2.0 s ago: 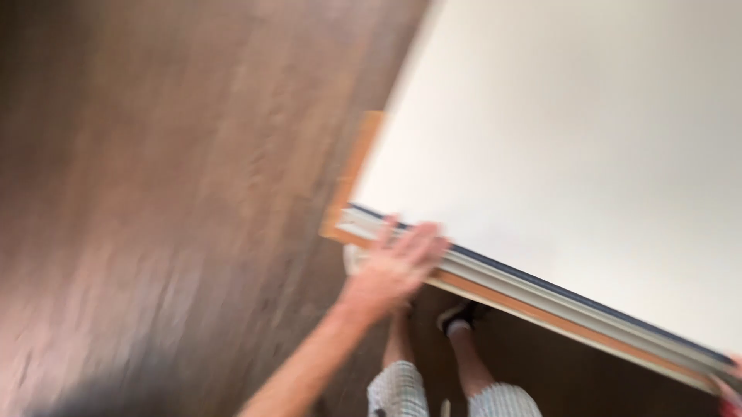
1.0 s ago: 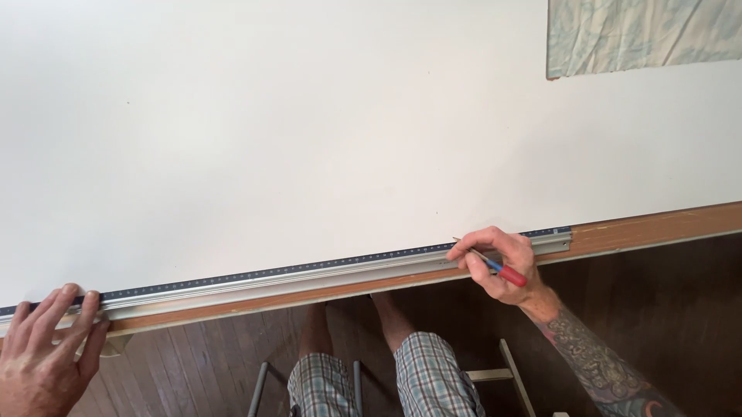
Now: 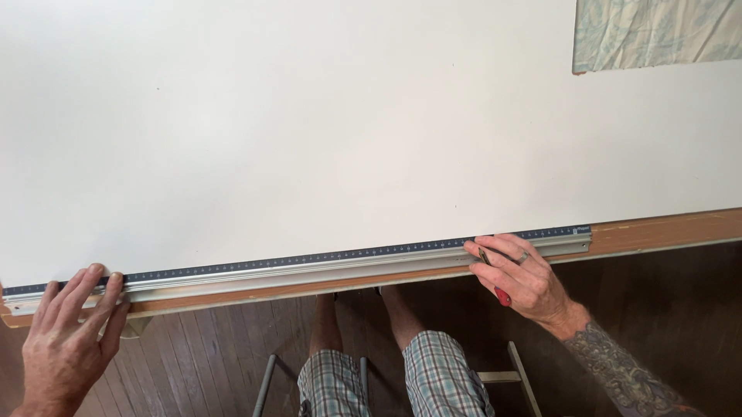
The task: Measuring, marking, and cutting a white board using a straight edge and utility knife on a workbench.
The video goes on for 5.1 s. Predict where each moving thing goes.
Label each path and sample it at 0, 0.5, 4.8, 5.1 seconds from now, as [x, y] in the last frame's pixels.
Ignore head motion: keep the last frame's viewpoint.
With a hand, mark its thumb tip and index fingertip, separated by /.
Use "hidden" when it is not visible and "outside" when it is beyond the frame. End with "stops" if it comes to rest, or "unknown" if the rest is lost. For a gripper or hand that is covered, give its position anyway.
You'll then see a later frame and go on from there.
aluminium straight edge with blue scale: [311, 270] [308, 271] [311, 256] [311, 253]
pencil with red cap: [494, 281] [495, 266] [500, 225] [499, 227]
left hand: [123, 303]/[120, 281] [117, 306]/[114, 280] [136, 245]/[137, 219] [136, 243]/[136, 217]
right hand: [473, 265]/[474, 267] [473, 263]/[475, 260] [478, 222]/[476, 217] [481, 221]/[476, 216]

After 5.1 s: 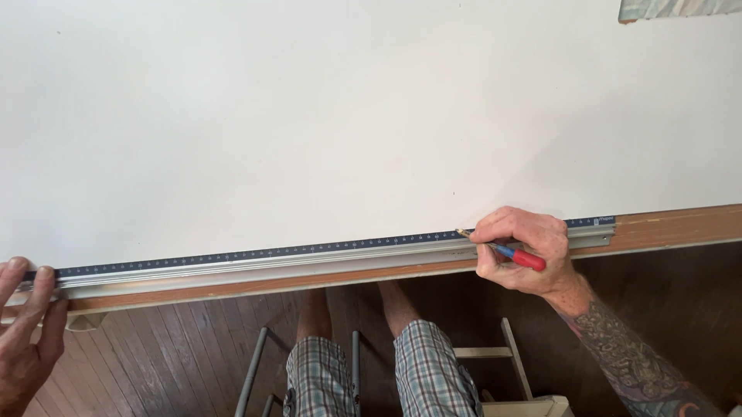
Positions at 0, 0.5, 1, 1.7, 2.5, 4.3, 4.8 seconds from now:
aluminium straight edge with blue scale: [284, 261] [287, 258] [287, 258] [287, 257] [244, 291] outside outside
pencil with red cap: [507, 251] [505, 251] [504, 250] [504, 247] [492, 264] hidden hidden
left hand: [59, 297]/[46, 271] [59, 295]/[48, 271] [58, 295]/[47, 270] [56, 295]/[45, 271] [69, 344]/[4, 292] unknown
right hand: [483, 241]/[477, 239] [482, 242]/[474, 242] [482, 242]/[473, 240] [484, 240]/[472, 238] [464, 269]/[455, 254] unknown

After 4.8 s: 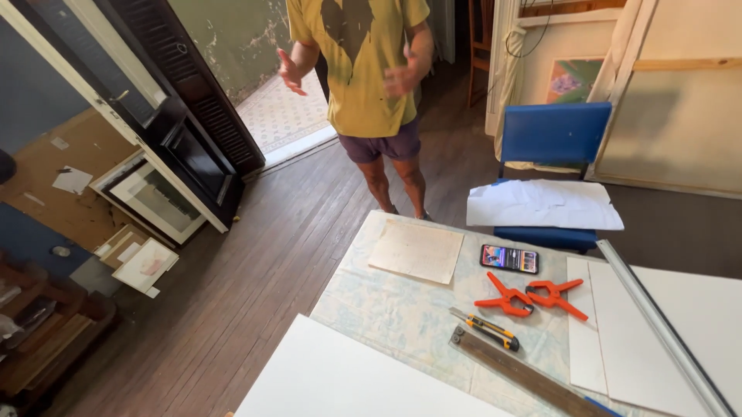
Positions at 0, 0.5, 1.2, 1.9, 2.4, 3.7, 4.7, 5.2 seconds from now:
large L-shaped white board: [354, 385] outside outside outside [250, 407] outside outside outside

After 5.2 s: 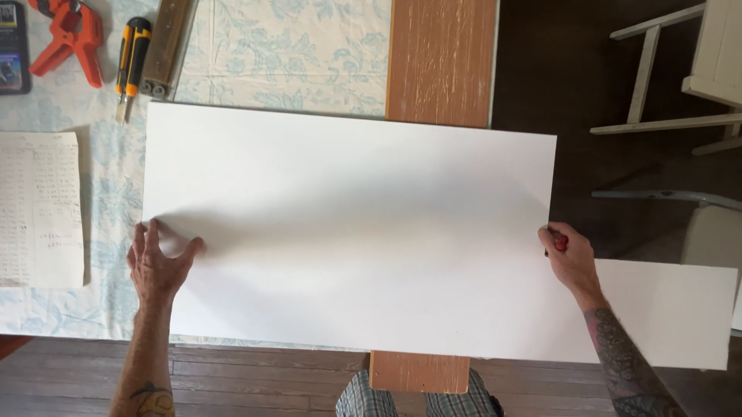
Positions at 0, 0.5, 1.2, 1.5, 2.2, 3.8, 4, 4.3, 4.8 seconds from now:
aluminium straight edge with blue scale: outside outside outside outside outside [448, 178] [450, 207] [458, 215] [452, 211]
pencil with red cap: [558, 240] [559, 235] [319, 79] [229, 8] [239, 3] [260, 16] [260, 16] [260, 16] hidden
large L-shaped white board: [377, 240] [389, 244] [303, 209] [338, 219] stops
left hand: [201, 243]/[150, 220] [202, 241]/[154, 219] [154, 156]/[129, 139] [41, 1]/outside outside [442, 339]/[440, 358] [452, 351]/[448, 368] [447, 341]/[427, 310] [441, 314]/[433, 273]
right hand: [544, 233]/[540, 242] [545, 230]/[546, 230] [304, 104]/[302, 99] [236, 41]/[226, 22] [251, 39]/[232, 11] unknown

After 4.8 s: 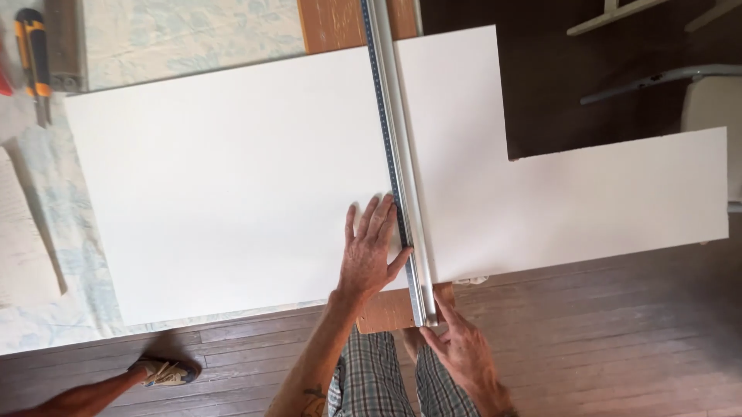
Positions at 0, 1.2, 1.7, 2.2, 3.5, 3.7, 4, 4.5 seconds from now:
left hand: [413, 246]/[396, 205] [421, 284]/[409, 217] stops
right hand: [421, 331]/[436, 290] [434, 327]/[436, 297] stops

